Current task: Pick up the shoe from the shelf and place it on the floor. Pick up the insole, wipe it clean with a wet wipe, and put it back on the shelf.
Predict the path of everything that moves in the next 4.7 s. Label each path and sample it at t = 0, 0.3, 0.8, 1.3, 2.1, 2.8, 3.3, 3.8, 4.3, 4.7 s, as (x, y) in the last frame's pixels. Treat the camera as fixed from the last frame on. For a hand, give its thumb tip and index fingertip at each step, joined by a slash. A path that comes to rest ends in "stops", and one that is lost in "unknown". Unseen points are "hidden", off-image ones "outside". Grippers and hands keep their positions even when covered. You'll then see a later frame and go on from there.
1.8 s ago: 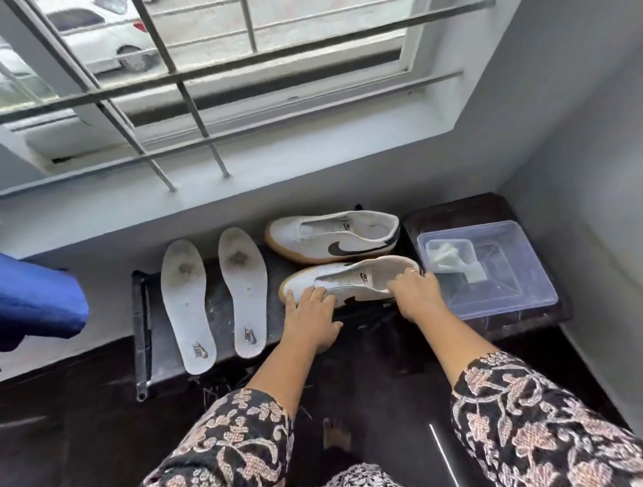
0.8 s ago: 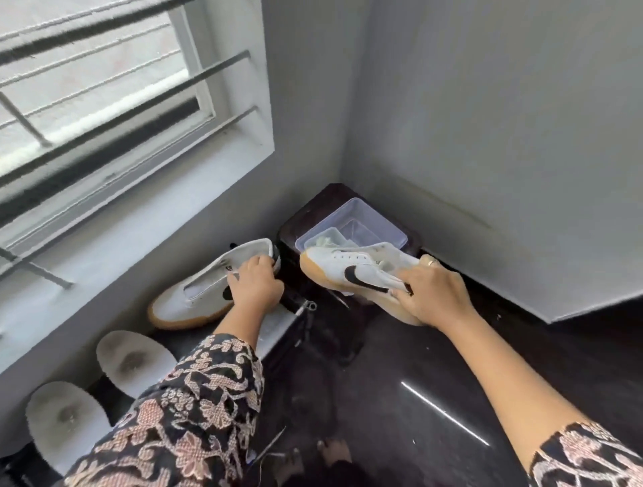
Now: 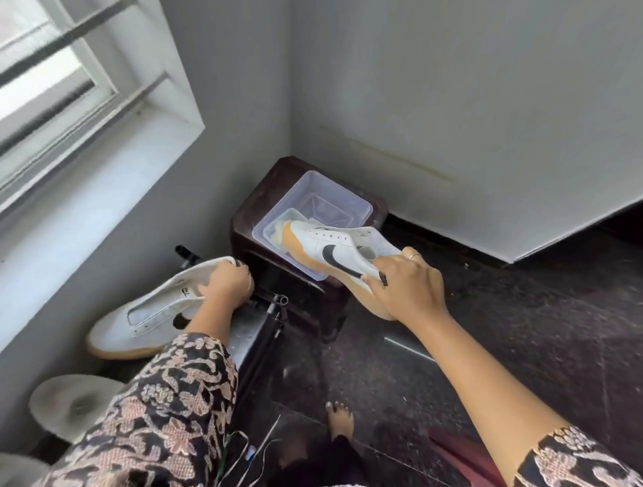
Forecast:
white sneaker with black swoosh: (348, 261) (350, 261) (439, 277) (501, 357) (407, 368) (394, 345) (384, 343) stops
white sneaker with black swoosh: (161, 313) (185, 297) (367, 334) (450, 357) (380, 347) (363, 337) (361, 332) (354, 339) stops
left hand: (243, 267)/(236, 274) (263, 264)/(239, 262) (413, 359)/(402, 314) (492, 412)/(480, 356) (381, 373)/(386, 363) (353, 373)/(358, 368) (348, 372)/(353, 367) (352, 374)/(358, 370) (303, 359)/(305, 349) outside/(143, 477)
right hand: (367, 279)/(385, 284) (372, 276)/(389, 285) (465, 309)/(481, 321) (537, 365)/(548, 373) (403, 384)/(408, 370) (385, 382)/(379, 369) (378, 384)/(370, 370) (379, 379)/(369, 367) (306, 338)/(294, 327) (178, 428)/(164, 420)

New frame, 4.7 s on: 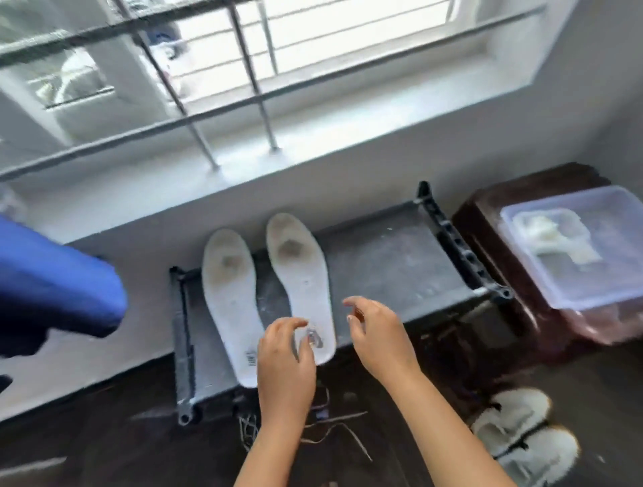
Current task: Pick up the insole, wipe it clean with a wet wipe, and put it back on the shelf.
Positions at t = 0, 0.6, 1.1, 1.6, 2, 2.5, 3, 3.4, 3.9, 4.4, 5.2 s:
stained white Nike insole: (304, 285) (304, 285) (343, 276) (384, 263) (382, 261) (385, 260) (383, 262) (382, 262) (372, 257) (363, 264) (365, 344)
white wet wipe: (543, 232) (543, 232) (543, 232) (538, 234) (533, 234) (559, 211) (471, 224) (440, 224) (416, 232) (404, 225) (389, 322)
left hand: (304, 336)/(308, 323) (281, 296)/(272, 283) (322, 258)/(315, 253) (364, 244)/(358, 236) (363, 243)/(358, 235) (366, 242)/(361, 234) (365, 243)/(359, 236) (362, 243)/(359, 236) (352, 235)/(350, 230) (351, 240)/(349, 234) (334, 332)/(341, 315)
right hand: (352, 312)/(343, 297) (330, 297)/(333, 274) (371, 279)/(355, 264) (558, 228)/(541, 220) (555, 224)/(544, 221) (562, 213)/(563, 207) (482, 221)/(489, 204) (453, 208)/(455, 203) (418, 212)/(425, 210) (399, 225)/(407, 213) (392, 369)/(385, 362)

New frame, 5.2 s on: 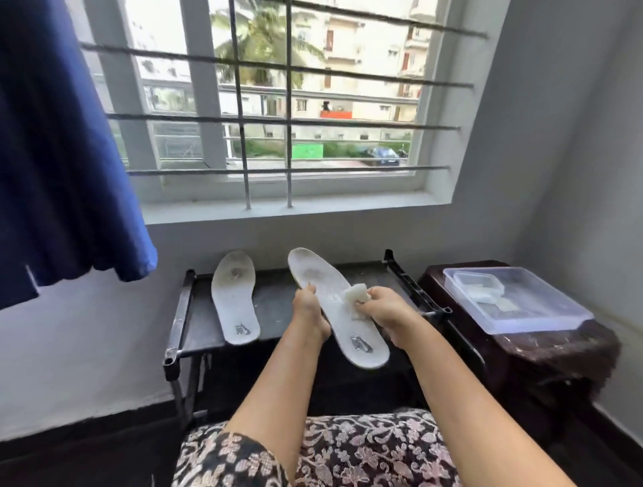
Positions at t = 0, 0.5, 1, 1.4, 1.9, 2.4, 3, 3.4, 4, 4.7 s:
stained white Nike insole: (337, 304) (322, 314) (325, 295) (325, 308) (326, 311) (332, 312) (330, 313) (325, 309) (308, 293) (309, 294)
white wet wipe: (356, 296) (340, 305) (335, 272) (296, 281) (299, 273) (318, 262) (338, 260) (324, 267) (290, 268) (312, 271)
left hand: (315, 284)/(320, 287) (281, 271)/(323, 286) (277, 265)/(319, 273) (279, 270)/(331, 274) (285, 267)/(328, 271) (293, 268)/(339, 275) (293, 266)/(340, 280) (284, 265)/(332, 272) (273, 259)/(318, 266) (264, 262)/(312, 265)
right hand: (355, 307)/(351, 306) (337, 313)/(335, 315) (338, 270)/(335, 276) (298, 287)/(294, 290) (299, 278)/(295, 283) (326, 264)/(317, 265) (349, 260)/(342, 253) (327, 267)/(319, 266) (302, 272)/(292, 272) (320, 277)/(308, 275)

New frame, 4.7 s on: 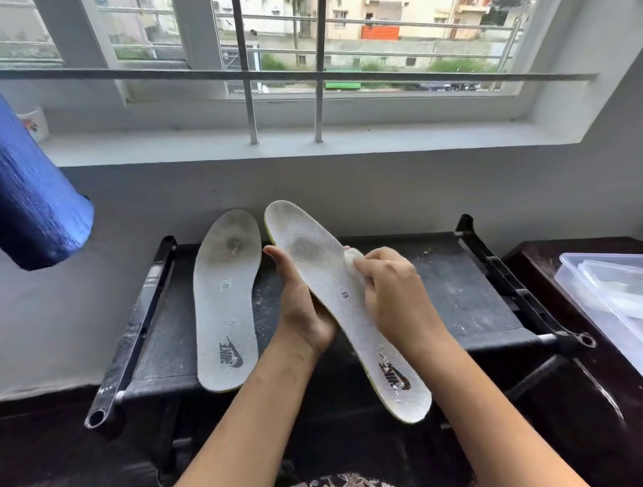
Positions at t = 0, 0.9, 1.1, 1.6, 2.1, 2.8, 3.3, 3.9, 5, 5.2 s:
stained white Nike insole: (346, 303) (333, 293) (318, 286) (341, 263) (341, 272) (327, 263) (366, 250) (333, 250) (311, 247) (319, 250)
white wet wipe: (353, 259) (336, 265) (324, 286) (332, 264) (337, 261) (321, 262) (359, 260) (342, 298) (328, 316) (350, 283)
left hand: (270, 244)/(354, 249) (260, 241)/(330, 248) (260, 241)/(324, 245) (316, 247)/(375, 258) (297, 249)/(376, 255) (299, 246)/(354, 256) (343, 258)/(389, 264) (316, 244)/(370, 261) (288, 244)/(343, 246) (296, 245)/(352, 251)
right hand: (365, 270)/(346, 264) (355, 277)/(338, 277) (341, 296)/(324, 302) (341, 281)/(319, 271) (329, 278)/(334, 251) (300, 311)/(305, 264) (365, 273)/(361, 242) (349, 291)/(333, 291) (334, 318)/(320, 318) (362, 297)/(346, 296)

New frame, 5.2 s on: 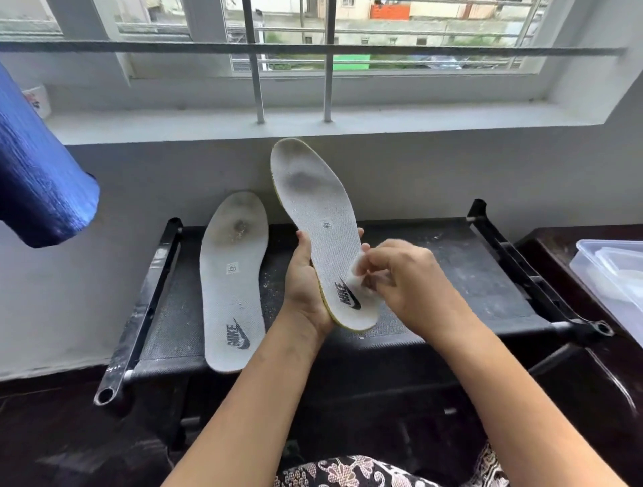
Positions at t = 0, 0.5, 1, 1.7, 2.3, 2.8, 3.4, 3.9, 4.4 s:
stained white Nike insole: (328, 233) (335, 232) (365, 235) (348, 238) (384, 255) (389, 255) (393, 255) (391, 259) (389, 252)
white wet wipe: (360, 267) (354, 277) (364, 259) (341, 307) (405, 232) (426, 224) (368, 224) (405, 243) (399, 234)
left hand: (304, 228)/(361, 235) (312, 229)/(371, 241) (338, 234)/(393, 249) (323, 228)/(374, 247) (353, 237)/(402, 256) (364, 237)/(407, 258) (374, 244)/(415, 258) (384, 251)/(398, 242) (365, 240)/(383, 234)
right hand: (371, 281)/(355, 279) (361, 281)/(358, 277) (373, 263)/(363, 258) (349, 305)/(333, 299) (413, 235)/(402, 227) (437, 228)/(425, 217) (381, 237)/(368, 230) (406, 247)/(411, 221) (418, 229)/(404, 194)

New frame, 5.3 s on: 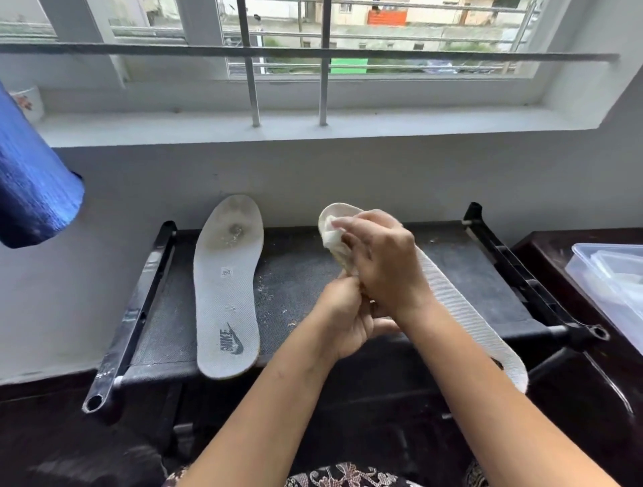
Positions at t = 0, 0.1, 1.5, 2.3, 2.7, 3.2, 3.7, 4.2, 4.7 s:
stained white Nike insole: (420, 281) (388, 286) (352, 251) (292, 248) (261, 241) (258, 233) (327, 245) (356, 270) (352, 274)
white wet wipe: (335, 239) (375, 223) (372, 254) (364, 254) (403, 264) (404, 267) (392, 281) (396, 294) (400, 308)
left hand: (378, 278)/(394, 262) (380, 292)/(392, 268) (326, 248)/(339, 242) (351, 245)/(363, 226) (318, 237)/(318, 211) (319, 234)/(320, 208) (368, 283)/(375, 279) (355, 278)/(341, 259) (343, 292)/(349, 270)
right hand: (342, 232)/(335, 228) (386, 222)/(375, 216) (388, 255)/(375, 245) (367, 256)/(363, 239) (413, 260)/(403, 259) (414, 268)/(407, 264) (379, 269)/(377, 274) (364, 272)/(374, 292) (367, 289)/(381, 297)

